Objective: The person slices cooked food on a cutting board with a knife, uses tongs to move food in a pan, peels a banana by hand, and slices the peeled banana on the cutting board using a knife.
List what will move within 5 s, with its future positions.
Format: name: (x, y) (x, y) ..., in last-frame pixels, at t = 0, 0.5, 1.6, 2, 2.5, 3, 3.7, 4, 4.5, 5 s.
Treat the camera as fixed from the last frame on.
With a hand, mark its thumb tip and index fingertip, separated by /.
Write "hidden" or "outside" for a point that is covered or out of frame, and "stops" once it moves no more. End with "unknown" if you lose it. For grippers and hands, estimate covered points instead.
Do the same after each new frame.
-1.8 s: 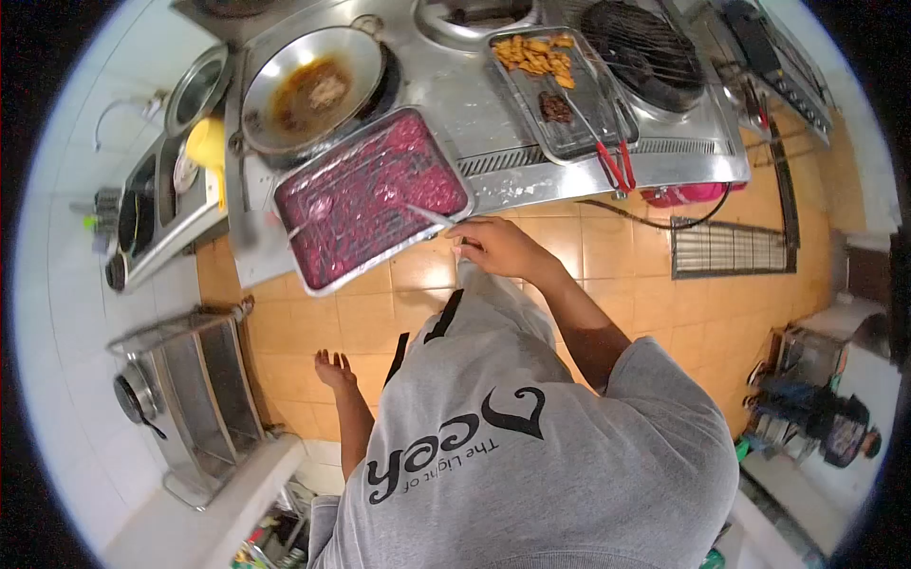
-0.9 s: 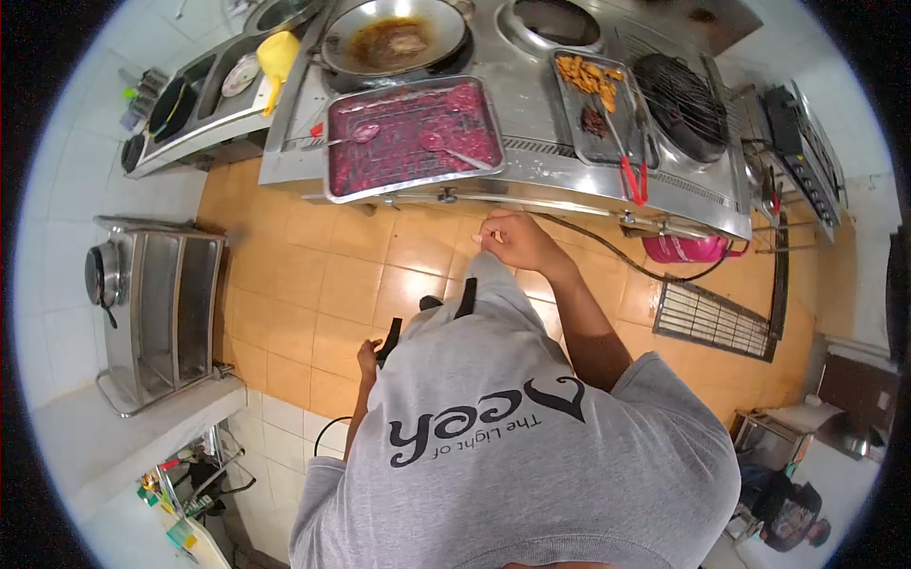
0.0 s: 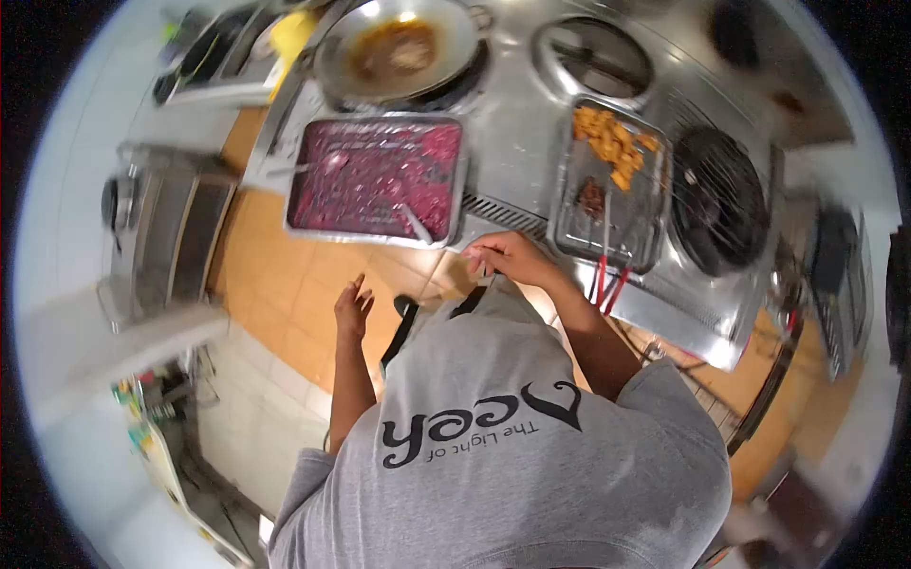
left hand: (349, 283)/(359, 276) (292, 357)/(305, 325) (230, 405)/(235, 378) (259, 383)/(274, 362) (326, 434)/(330, 407) (335, 517)/(328, 495) outside outside stops
right hand: (471, 258)/(470, 260) (315, 337)/(304, 317) (225, 388)/(234, 360) (274, 425)/(273, 382) (336, 445)/(335, 417) (335, 503)/(335, 484) outside outside outside outside

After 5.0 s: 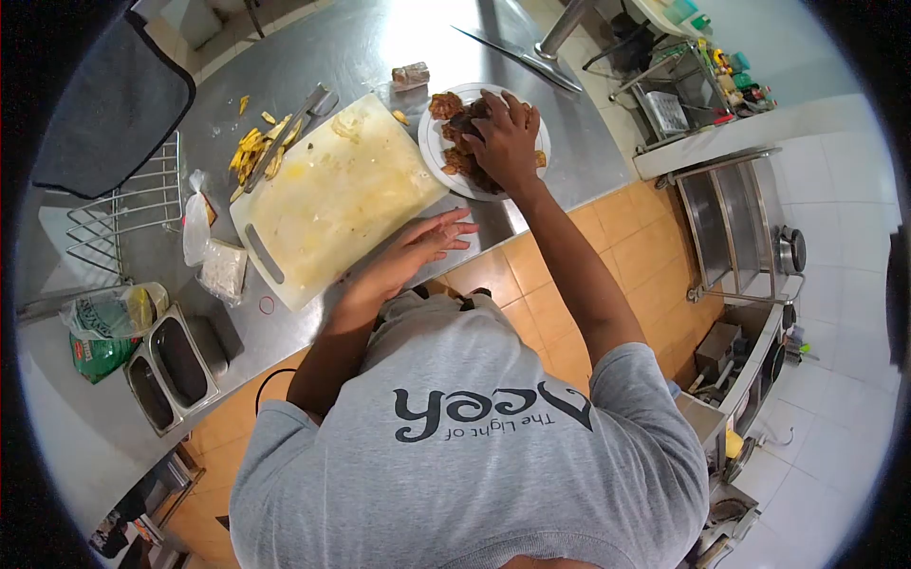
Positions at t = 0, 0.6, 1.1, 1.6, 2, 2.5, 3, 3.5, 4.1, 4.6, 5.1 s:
large steel kitchen knife: (521, 58) (521, 58) (521, 58) (521, 58) (521, 58) (521, 58) (521, 58) (507, 58) (446, 224) (422, 230) (417, 227)
dark brown piece of fried food: (467, 122) (484, 104) (503, 129) (469, 170) (485, 184) (492, 185) (472, 159) (370, 190) (362, 195) stops
left hand: (450, 226)/(466, 214) (445, 222)/(461, 211) (444, 210)/(455, 201) (469, 180)/(443, 146) (481, 193)/(457, 151) (482, 199)/(474, 173) (456, 181)/(445, 168) (369, 216)/(354, 191) (366, 216)/(352, 196) (366, 220)/(353, 203) (367, 219)/(353, 205)
right hand: (470, 138)/(478, 125) (500, 107)/(492, 115) (522, 130)/(504, 137) (484, 182)/(476, 175) (499, 186)/(492, 180) (502, 193)/(502, 188) (493, 172)/(483, 149) (545, 77)/(540, 58) (501, 262)/(485, 227) (484, 275)/(456, 236) (485, 275)/(449, 236)

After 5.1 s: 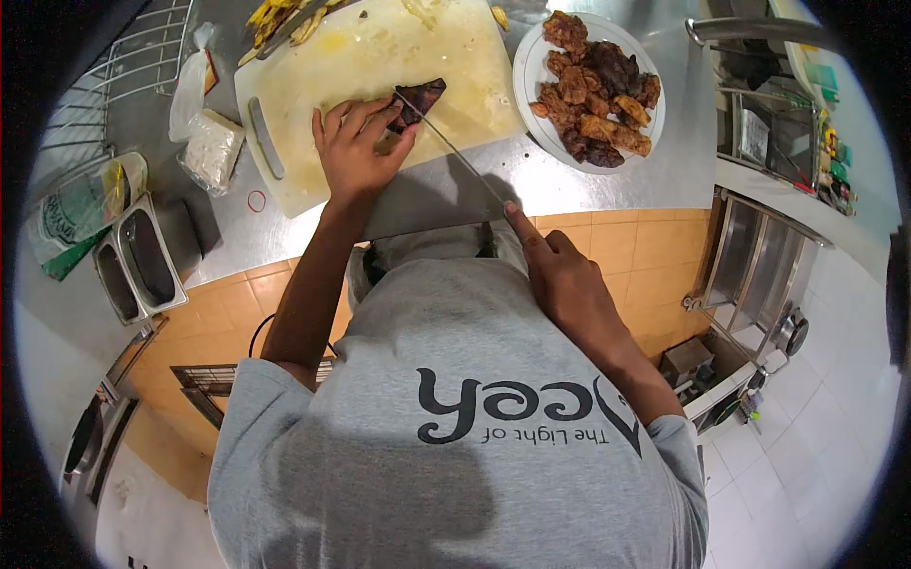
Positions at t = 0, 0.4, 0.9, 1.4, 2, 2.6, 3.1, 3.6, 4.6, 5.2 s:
large steel kitchen knife: (477, 175) (466, 169) (455, 157) (478, 177) (525, 183) (714, 169) (704, 158) (705, 161) (709, 183) (704, 165)
dark brown piece of fried food: (416, 104) (407, 100) (399, 99) (408, 98) (383, 111) (388, 105) (418, 138) (456, 123) (385, 53) (439, 57)
left hand: (411, 131)/(399, 109) (404, 126)/(395, 102) (399, 125)/(390, 103) (398, 125)/(387, 104) (391, 140)/(367, 97) (351, 113)/(388, 93) (422, 159)/(421, 111) (463, 138)/(459, 103) (408, 52)/(403, 33) (435, 39)/(441, 45)
right hand: (536, 265)/(514, 205) (518, 251)/(499, 196) (505, 233)/(485, 180) (537, 267)/(524, 213) (593, 267)/(587, 220) (700, 225)/(712, 198) (693, 215)/(704, 189) (693, 219)/(704, 195) (690, 234)/(702, 212) (690, 216)/(701, 193)

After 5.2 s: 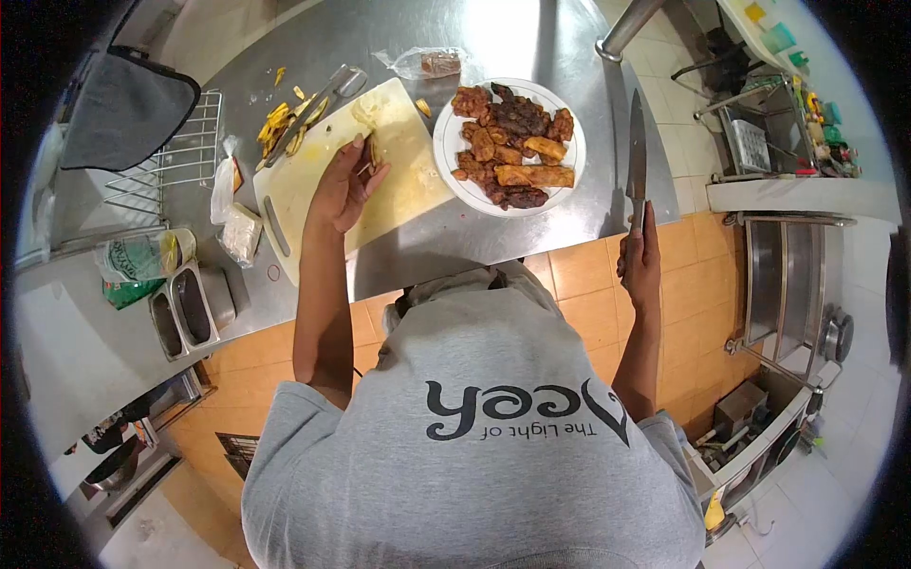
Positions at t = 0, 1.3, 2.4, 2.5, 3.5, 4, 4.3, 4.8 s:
large steel kitchen knife: (638, 174) (615, 168) (622, 157) (621, 156) (580, 155) (407, 211) (395, 220) (402, 216)
dark brown piece of fried food: (367, 154) (460, 134) stops
long golden piece of fried food: (534, 176) (534, 176) (541, 167) (536, 159) (377, 173) stops
left hand: (357, 142)/(368, 145) (443, 136)/(430, 121) (533, 178)/(534, 163) (531, 173)/(529, 157) (379, 186)/(370, 171) (363, 196)/(352, 184) stops
right hand: (635, 229)/(646, 204) (628, 216)/(634, 187) (631, 202)/(639, 175) (632, 202)/(639, 175) (607, 229)/(606, 192) (467, 270)/(444, 231) (451, 281)/(428, 241) (452, 281)/(431, 239)

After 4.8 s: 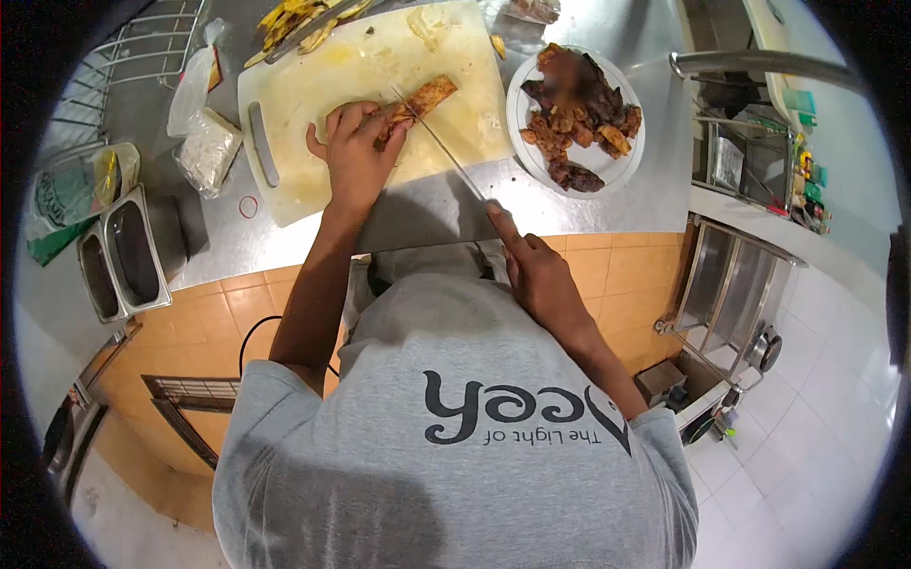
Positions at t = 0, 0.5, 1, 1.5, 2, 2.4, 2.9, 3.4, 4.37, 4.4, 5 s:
large steel kitchen knife: (460, 166) (455, 154) (484, 194) (601, 204) (642, 208) (664, 209) (669, 209) stops
long golden piece of fried food: (423, 101) (420, 103) (387, 126) (450, 119) (513, 121) (558, 146) (588, 149) (574, 152) stops
left hand: (404, 130)/(395, 110) (400, 129)/(392, 110) (396, 138)/(384, 109) (456, 143)/(459, 100) (518, 119)/(530, 115) (571, 156)/(578, 142) (599, 164)/(605, 145) (482, 92)/(457, 64) (497, 85)/(512, 70) (504, 86)/(520, 72) (524, 82)/(533, 67)
right hand: (507, 255)/(496, 205) (500, 241)/(487, 193) (532, 280)/(520, 239) (592, 285)/(603, 244) (613, 287)/(626, 253) (632, 282)/(643, 250) (639, 277)/(650, 248) (638, 272)/(650, 241) stops

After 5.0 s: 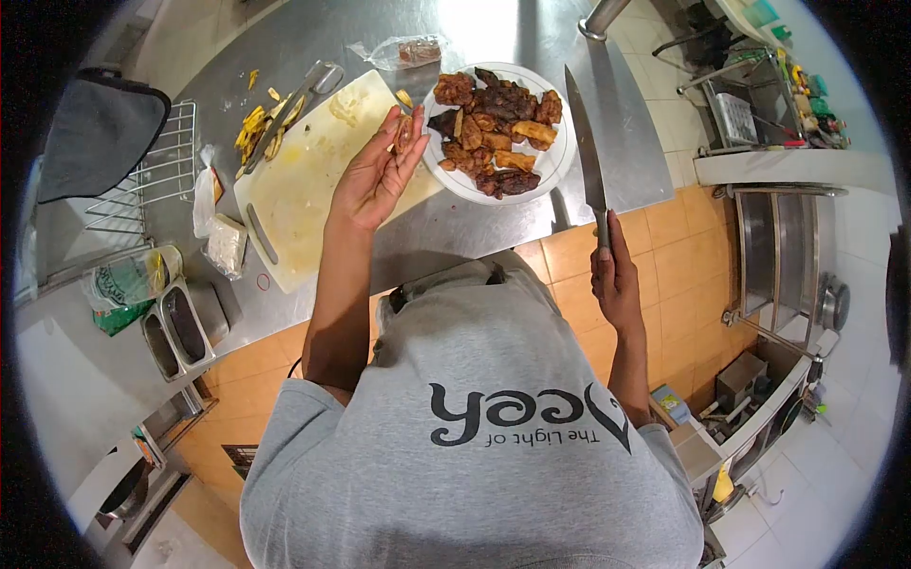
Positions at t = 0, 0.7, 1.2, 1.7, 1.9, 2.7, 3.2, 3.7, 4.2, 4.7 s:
large steel kitchen knife: (592, 168) (623, 157) (598, 113) (580, 131) (565, 150) (628, 231) hidden hidden hidden hidden
metal tongs with red handles: hidden hidden hidden hidden hidden (558, 558) (558, 558) (557, 564) (582, 563) (642, 563)
left hand: (386, 128)/(397, 111) (521, 133)/(529, 117) (473, 141)/(475, 135) (360, 223)/(356, 222) (301, 250)/(297, 249) (450, 351)/(447, 345) (553, 468)/(552, 459) (602, 469)/(600, 465) (654, 417)/(651, 414) (650, 450)/(648, 447)
right hand: (604, 251)/(609, 214) (630, 216)/(634, 181) (617, 184)/(613, 150) (607, 195)/(601, 156) (598, 205)/(603, 170) (497, 402)/(504, 394) (518, 519)/(523, 516) (551, 554)/(547, 558) (569, 560)/(565, 559) outside/(623, 568)

